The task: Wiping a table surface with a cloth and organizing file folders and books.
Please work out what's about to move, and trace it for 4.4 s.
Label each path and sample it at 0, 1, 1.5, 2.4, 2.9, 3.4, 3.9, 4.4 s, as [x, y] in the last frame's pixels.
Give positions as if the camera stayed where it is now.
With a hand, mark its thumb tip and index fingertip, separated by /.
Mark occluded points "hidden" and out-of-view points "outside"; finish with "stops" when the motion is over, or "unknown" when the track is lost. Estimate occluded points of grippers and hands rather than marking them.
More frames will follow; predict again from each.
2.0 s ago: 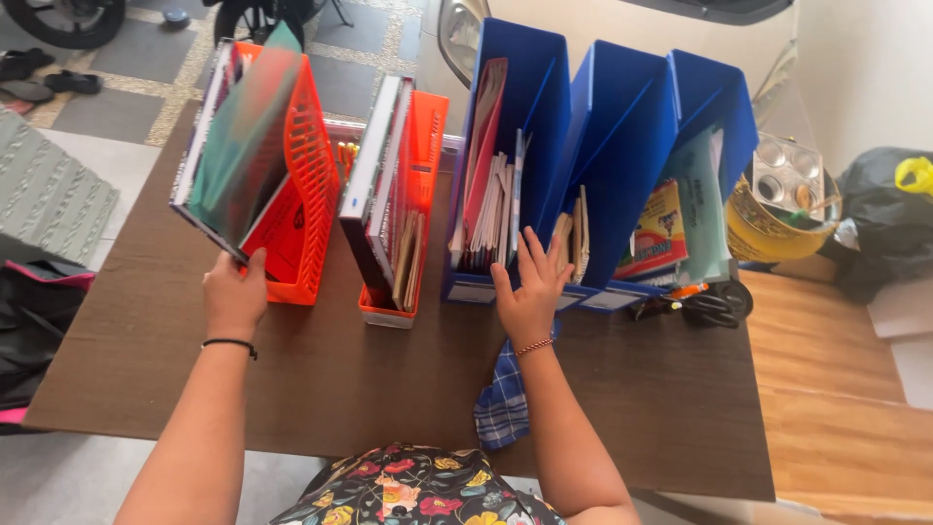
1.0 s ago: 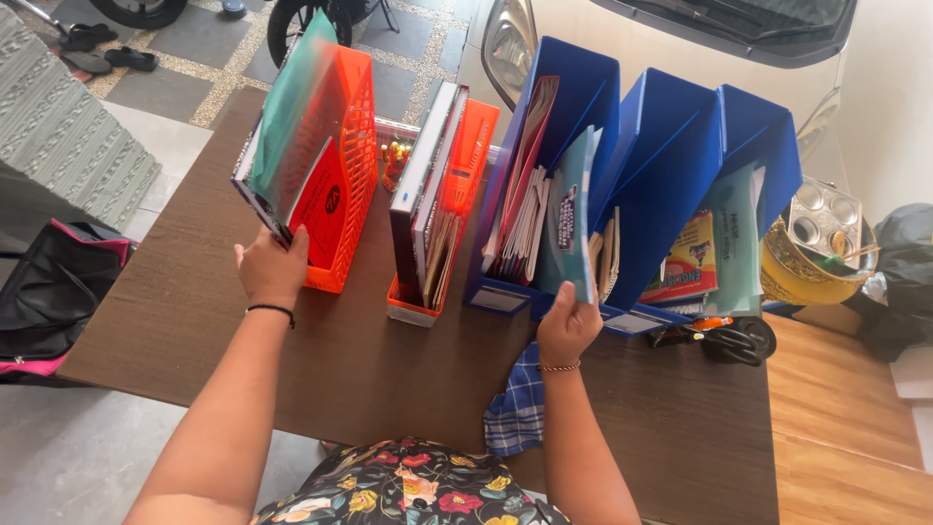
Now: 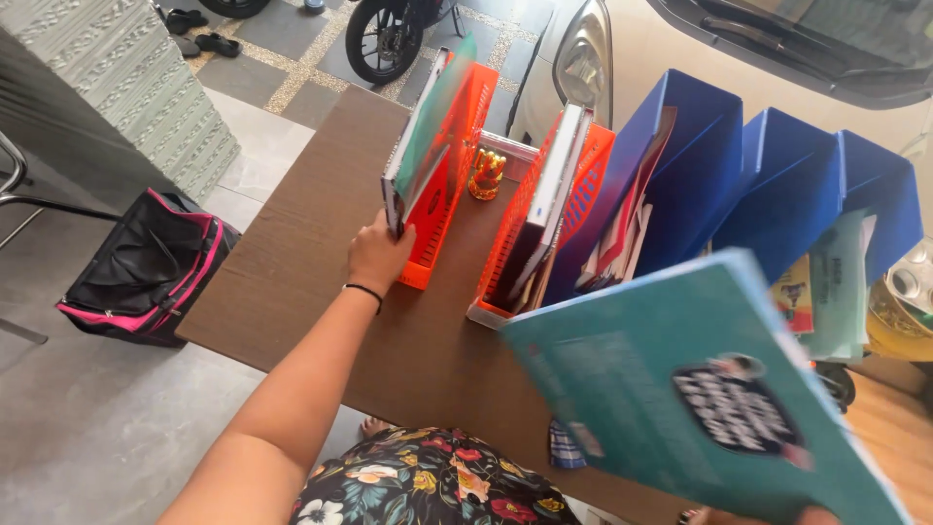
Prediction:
teal English lesson book bundle: [700, 394] [481, 219] [436, 156] [426, 161] [427, 174] stops
left hand: [414, 228]/[394, 228] [405, 232]/[394, 217] [407, 238]/[397, 215] [410, 237]/[398, 218] [404, 247]/[398, 220] stops
right hand: [800, 506]/[868, 469] [521, 251]/[549, 214] [452, 183]/[473, 149] [414, 195]/[428, 167] [402, 235]/[417, 200] [530, 347]/[545, 321] [613, 298]/[640, 281] [698, 298]/[697, 285]

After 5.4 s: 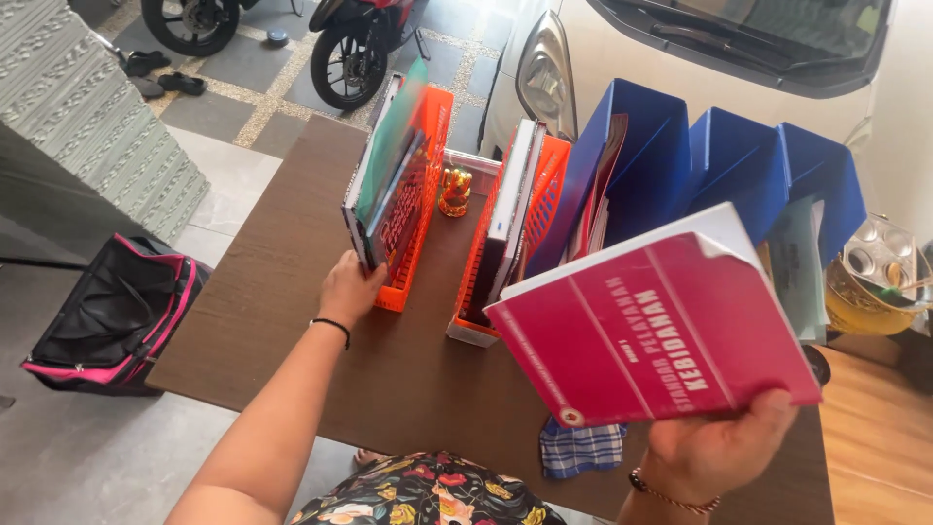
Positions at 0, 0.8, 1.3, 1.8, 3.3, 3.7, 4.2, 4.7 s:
crimson Kebidanan book: [656, 328] [578, 372] [564, 421] [561, 411] [482, 382] [421, 223] [397, 189] [394, 205]
left hand: [383, 265]/[367, 266] [387, 260]/[363, 239] [386, 259]/[372, 259] [386, 262]/[372, 251] [379, 260]/[361, 216] [378, 263]/[360, 215] [378, 261]/[361, 216] [385, 265]/[363, 223]
right hand: [778, 394]/[780, 345] [687, 400]/[677, 384] [627, 437]/[642, 435] [551, 468]/[540, 432] [491, 432]/[505, 405] [422, 273]/[422, 285] [379, 226]/[390, 205] [394, 249]/[392, 228]

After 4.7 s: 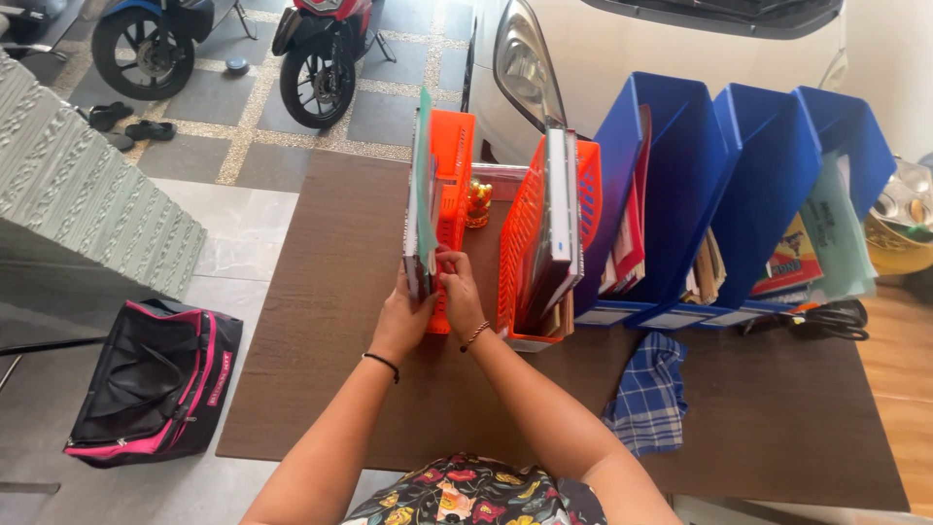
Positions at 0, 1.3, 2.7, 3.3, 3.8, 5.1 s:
crimson Kebidanan book: [436, 233] [464, 255] [464, 255] [464, 255] hidden hidden
pale green dinosaur notebook: hidden hidden [751, 294] [616, 378] [571, 419] [511, 322]
left hand: [439, 294]/[406, 256] [512, 371]/[507, 349] [662, 388]/[629, 323] [563, 385]/[565, 388] [483, 385]/[503, 380] [431, 324]/[375, 270]
right hand: [442, 276]/[436, 256] [666, 295]/[670, 282] [863, 328]/[887, 332] [655, 417]/[639, 383] [581, 450]/[568, 419] [522, 362]/[516, 341]

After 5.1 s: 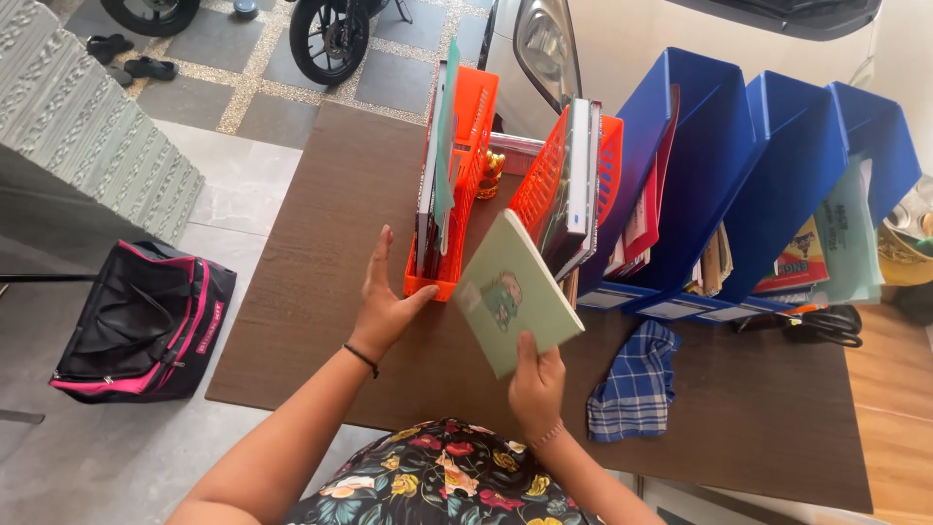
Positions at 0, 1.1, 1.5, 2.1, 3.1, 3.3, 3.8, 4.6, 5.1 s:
pale green dinosaur notebook: [516, 295] [446, 204] [447, 210] [453, 219] stops
blue plaid cloth: [636, 385] [636, 385] [636, 385] [642, 372] [828, 395] [805, 394] [829, 393] [617, 385] [355, 348]
left hand: [435, 288]/[383, 228] [448, 261]/[416, 215] [448, 263]/[414, 215] [415, 342]/[412, 315] [542, 391]/[531, 358] [541, 391]/[531, 357] [542, 389]/[530, 356] [618, 422]/[632, 387] [389, 360]/[373, 326]
right hand: [526, 334]/[521, 313] [443, 241]/[447, 213] [462, 240]/[453, 223] [635, 374]/[666, 359] [805, 392]/[822, 385] [795, 389]/[812, 377] [807, 390]/[830, 380] [663, 397]/[666, 373] [602, 385]/[616, 360]

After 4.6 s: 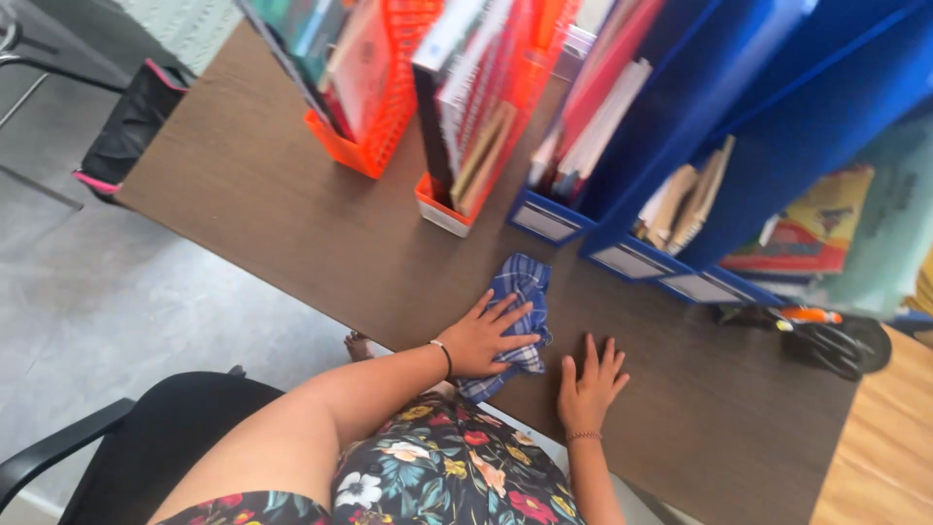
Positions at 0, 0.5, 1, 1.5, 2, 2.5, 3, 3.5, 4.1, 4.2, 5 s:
blue plaid cloth: [510, 324] [218, 182] [273, 20] outside [301, 195] [383, 151] [321, 212] [463, 277] [598, 331] [702, 365] [808, 397]
left hand: [506, 366]/[536, 334] [283, 221]/[272, 179] [323, 79]/[321, 36] [336, 46]/[332, 10] [293, 248]/[325, 240] [388, 213]/[407, 186] [322, 258]/[343, 230] [335, 249]/[346, 226] [412, 288]/[421, 257] stops
right hand: [569, 358]/[587, 336] [504, 322]/[535, 303] [491, 310]/[523, 287] [491, 308]/[522, 287] [490, 307]/[519, 287] [490, 306]/[519, 286] [399, 286]/[418, 255] [459, 304]/[473, 278] [573, 347]/[591, 320] [661, 367]/[686, 352] [759, 376]/[783, 368]

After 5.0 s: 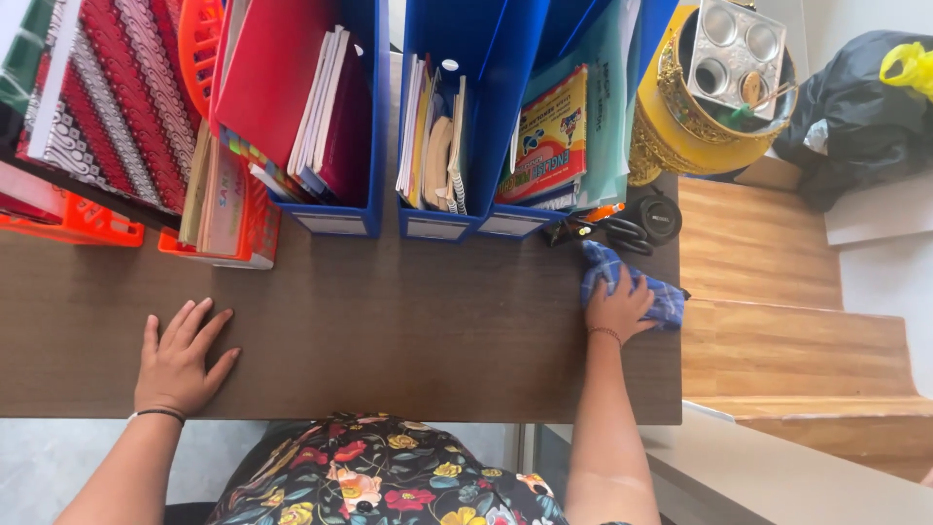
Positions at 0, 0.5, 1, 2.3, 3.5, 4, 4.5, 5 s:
blue plaid cloth: [631, 289] [583, 325] [499, 321] outside outside outside [285, 349] [561, 311]
left hand: [236, 350]/[229, 311] [235, 348]/[227, 310] [238, 356]/[221, 313] outside outside outside [313, 351]/[308, 307] [240, 339]/[225, 312]
right hand: [599, 283]/[617, 266] [552, 330]/[572, 313] [459, 347]/[480, 313] [333, 355]/[342, 320] [328, 350]/[338, 316] [337, 351]/[348, 318] [312, 392]/[318, 349] [525, 324]/[552, 304]

